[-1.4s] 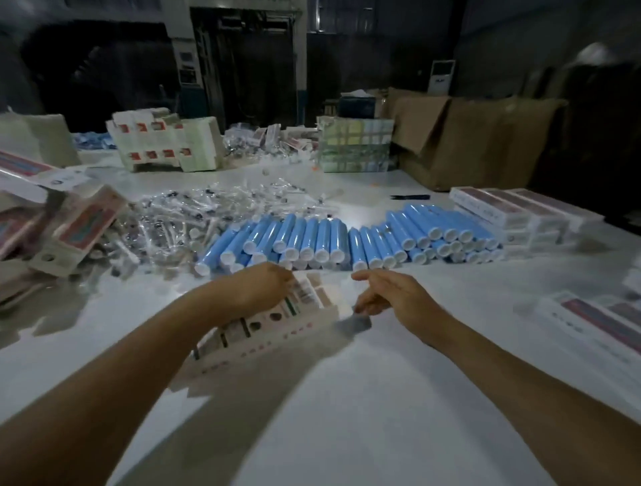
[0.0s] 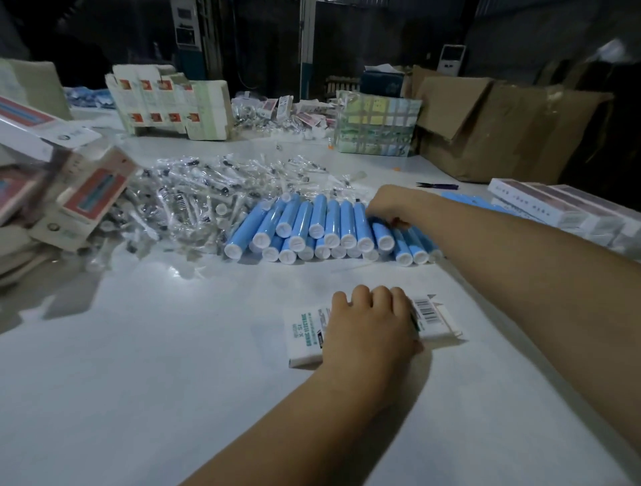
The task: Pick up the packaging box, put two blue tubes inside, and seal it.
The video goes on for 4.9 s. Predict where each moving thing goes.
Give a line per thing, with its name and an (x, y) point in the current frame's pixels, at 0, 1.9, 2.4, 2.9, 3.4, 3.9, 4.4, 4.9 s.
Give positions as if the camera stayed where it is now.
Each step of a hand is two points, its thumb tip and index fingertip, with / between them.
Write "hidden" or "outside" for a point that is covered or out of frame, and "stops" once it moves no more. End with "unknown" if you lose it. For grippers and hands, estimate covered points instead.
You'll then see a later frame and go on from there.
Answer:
white and red packaging box: (369, 327) hidden hidden (360, 319) (356, 308) (357, 307) (359, 303) (343, 299)
clear-wrapped white brush head: hidden hidden (103, 250) (342, 214) (458, 268) (444, 280) hidden hidden
right hand: (370, 218)/(379, 222) (225, 235)/(218, 244) (135, 245)/(113, 236) (363, 189)/(365, 174) (483, 260)/(490, 260) (460, 266)/(461, 268) (482, 255)/(455, 260) (455, 272)/(438, 253)

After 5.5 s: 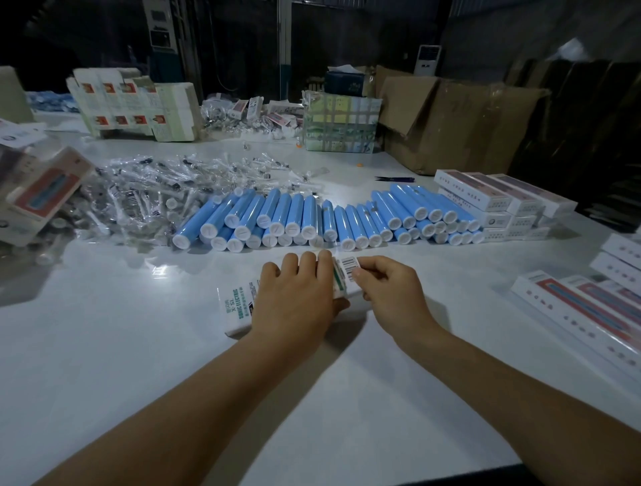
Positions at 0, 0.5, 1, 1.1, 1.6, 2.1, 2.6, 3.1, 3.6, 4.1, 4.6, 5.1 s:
white and red packaging box: (290, 295) (293, 288) (303, 289) (303, 289) (302, 288) (306, 289) (302, 285) (300, 287) (293, 287) (290, 290) (290, 293) (286, 273)
left hand: (347, 290)/(321, 241) (348, 281)/(317, 232) (360, 283)/(330, 236) (357, 282)/(329, 234) (353, 290)/(320, 246) (354, 297)/(326, 248) (353, 292)/(322, 249) (355, 293)/(321, 250) (350, 278)/(318, 230) (349, 280)/(317, 232) (351, 281)/(321, 230) (248, 219)/(286, 236)
right hand: (351, 266)/(346, 261) (382, 239)/(394, 225) (357, 256)/(352, 239) (357, 256)/(357, 235) (370, 252)/(355, 240) (375, 254)/(357, 244) (372, 252)/(360, 233) (372, 256)/(361, 235) (363, 257)/(359, 256) (363, 261)/(357, 261) (359, 259)/(350, 247) (324, 275)/(321, 243)

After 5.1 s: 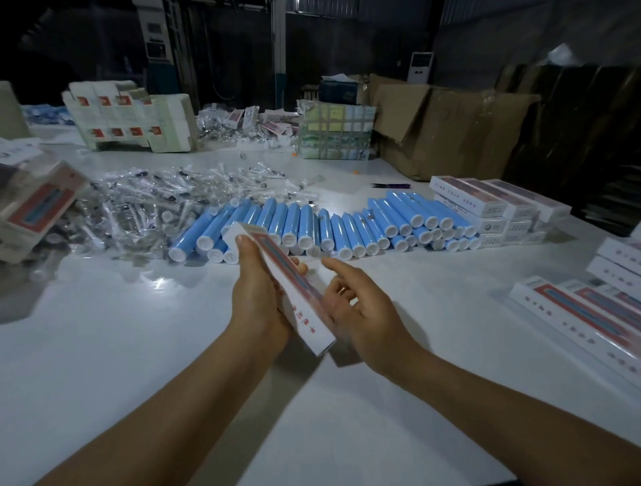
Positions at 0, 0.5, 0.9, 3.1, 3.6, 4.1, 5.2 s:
white and red packaging box: (283, 286) (304, 268) (504, 239) hidden hidden hidden hidden
white and red packaging box: hidden hidden hidden outside hidden hidden (295, 315)
left hand: (244, 232)/(282, 248) (287, 238)/(303, 252) (316, 271)/(332, 274) unknown
right hand: (321, 288)/(317, 255) (319, 295)/(321, 246) (528, 263)/(527, 223) unknown

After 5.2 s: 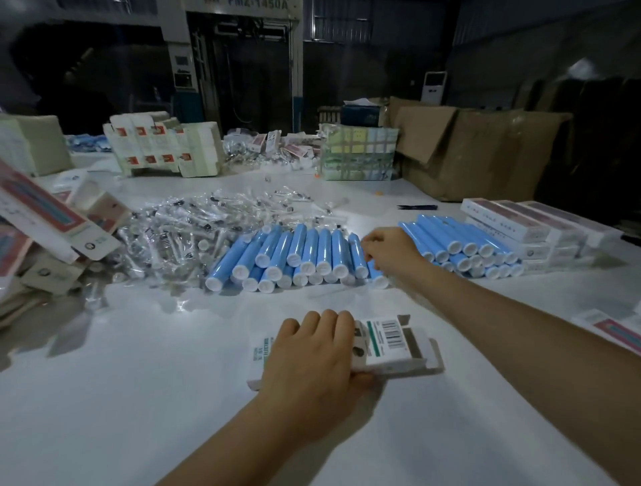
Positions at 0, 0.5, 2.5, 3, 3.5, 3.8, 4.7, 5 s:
white and red packaging box: (339, 353) (337, 354) hidden hidden hidden (325, 337) (318, 324) (310, 322)
blue tube with white cap: (358, 256) (345, 265) hidden hidden hidden hidden hidden hidden
right hand: (368, 244)/(362, 250) (333, 253)/(339, 251) unknown

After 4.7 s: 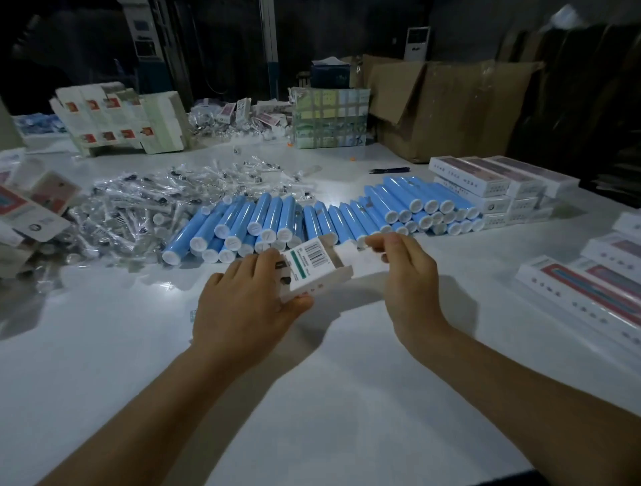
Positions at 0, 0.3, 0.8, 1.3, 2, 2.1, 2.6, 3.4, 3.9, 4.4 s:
white and red packaging box: (270, 287) (263, 286) (258, 289) (265, 300) (265, 292) (271, 291) (277, 302) (267, 299) stops
left hand: (309, 294)/(280, 257) (304, 290)/(270, 253) (303, 293)/(272, 254) (315, 307)/(282, 263) (315, 297)/(281, 247) (320, 296)/(284, 245) (329, 305)/(296, 260) (329, 296)/(289, 255) (330, 306)/(291, 265) (329, 297)/(289, 259)
right hand: (387, 237)/(364, 240) (360, 249)/(342, 254) (344, 264)/(338, 245) (325, 274)/(341, 236) (380, 233)/(384, 231) (358, 238)/(338, 248) (333, 266)/(337, 238) (343, 258)/(326, 240) (346, 261)/(330, 245) (341, 260)/(332, 241)

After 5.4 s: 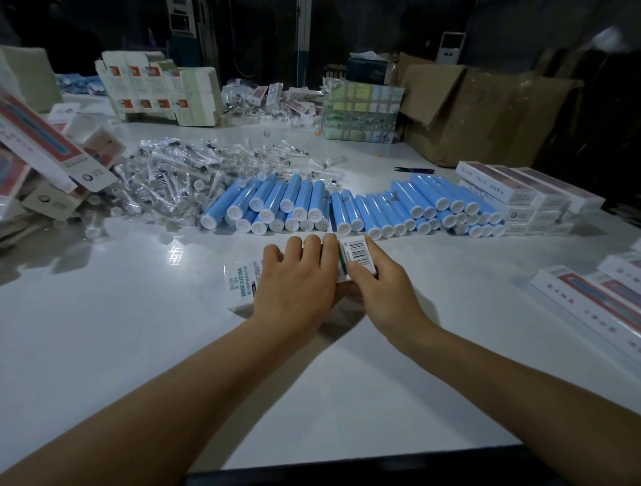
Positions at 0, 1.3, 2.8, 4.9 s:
white and red packaging box: (301, 273) (311, 254) outside hidden
left hand: (348, 276)/(318, 239) (276, 215)/(303, 228) (360, 276)/(369, 290) unknown
right hand: (348, 257)/(352, 231) (315, 278)/(327, 234) (582, 246)/(568, 244) unknown

